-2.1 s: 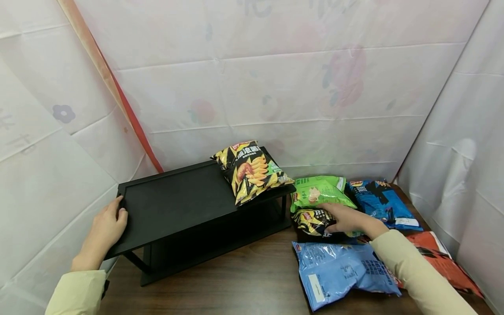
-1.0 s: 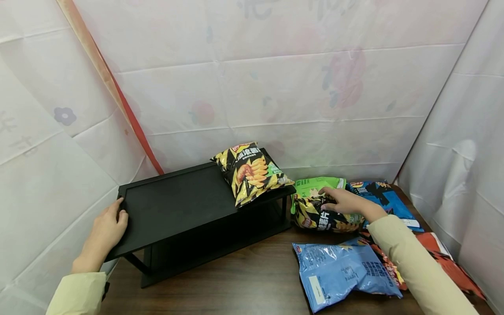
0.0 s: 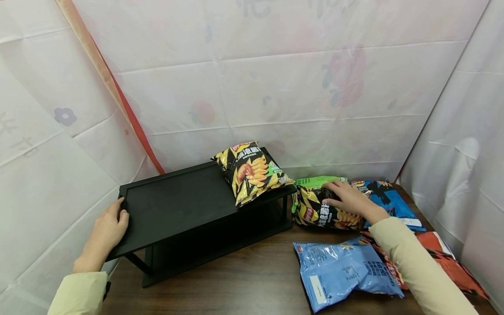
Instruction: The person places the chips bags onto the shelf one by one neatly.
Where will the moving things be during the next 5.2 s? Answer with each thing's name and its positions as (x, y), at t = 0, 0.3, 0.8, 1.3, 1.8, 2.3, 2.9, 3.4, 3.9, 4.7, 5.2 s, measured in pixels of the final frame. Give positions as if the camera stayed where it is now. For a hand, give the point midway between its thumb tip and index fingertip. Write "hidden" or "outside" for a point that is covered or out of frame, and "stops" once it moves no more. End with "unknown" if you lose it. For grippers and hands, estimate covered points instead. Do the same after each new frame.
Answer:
black and yellow chips bag: (328, 210) (328, 209) (329, 210) (328, 210) (328, 208) (328, 206) (330, 198) (332, 189) (335, 184) (335, 175) (330, 165)
right hand: (317, 195) (322, 200) (323, 201) (323, 202) (326, 200) (328, 199) (327, 188) (334, 178) (341, 175) (345, 163) (342, 154)

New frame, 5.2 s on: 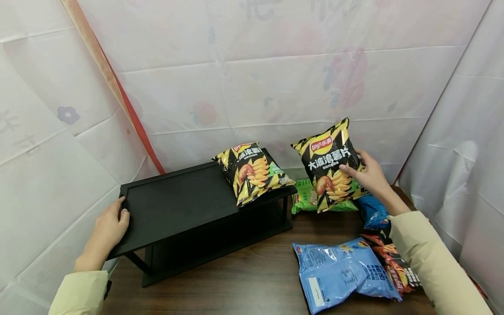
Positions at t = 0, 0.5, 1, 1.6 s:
black and yellow chips bag: (331, 166) (328, 155) (314, 150) (287, 149)
right hand: (342, 155) (343, 144) (328, 138) (299, 138)

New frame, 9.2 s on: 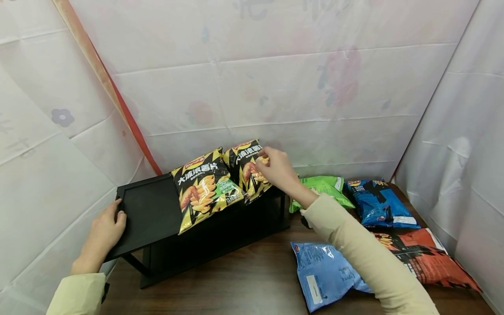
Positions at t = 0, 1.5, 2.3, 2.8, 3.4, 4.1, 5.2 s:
green chips bag: (323, 190) (317, 193) (319, 194) (319, 193) (318, 195) (317, 197) (314, 196)

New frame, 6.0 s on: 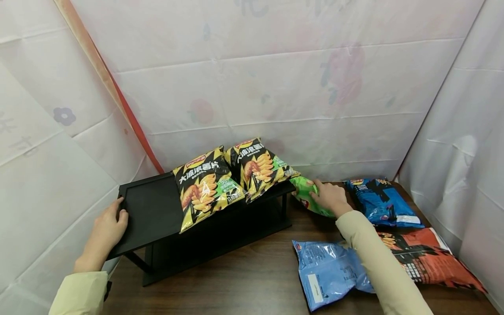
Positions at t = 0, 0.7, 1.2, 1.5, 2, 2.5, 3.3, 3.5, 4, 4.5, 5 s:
green chips bag: (315, 196) (318, 197) (320, 198) (321, 198) (324, 199) (327, 200) (329, 205) (329, 207) stops
right hand: (306, 188) (310, 182) (315, 180) (316, 180) (319, 180) (323, 185) (331, 195) stops

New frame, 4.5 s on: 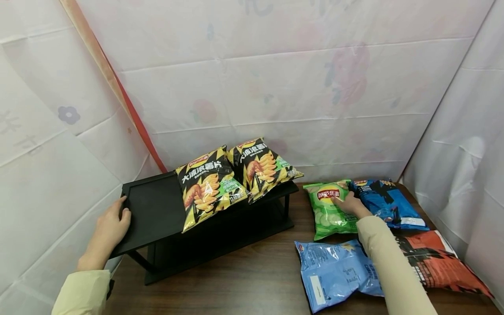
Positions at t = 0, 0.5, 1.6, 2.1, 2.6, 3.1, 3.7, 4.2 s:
green chips bag: (333, 208) (335, 209) (334, 208) (333, 207) (333, 204) (335, 198) (339, 189) (339, 181)
right hand: (338, 196) (336, 199) (333, 195) (332, 194) (334, 190) (336, 185) (339, 176) (338, 167)

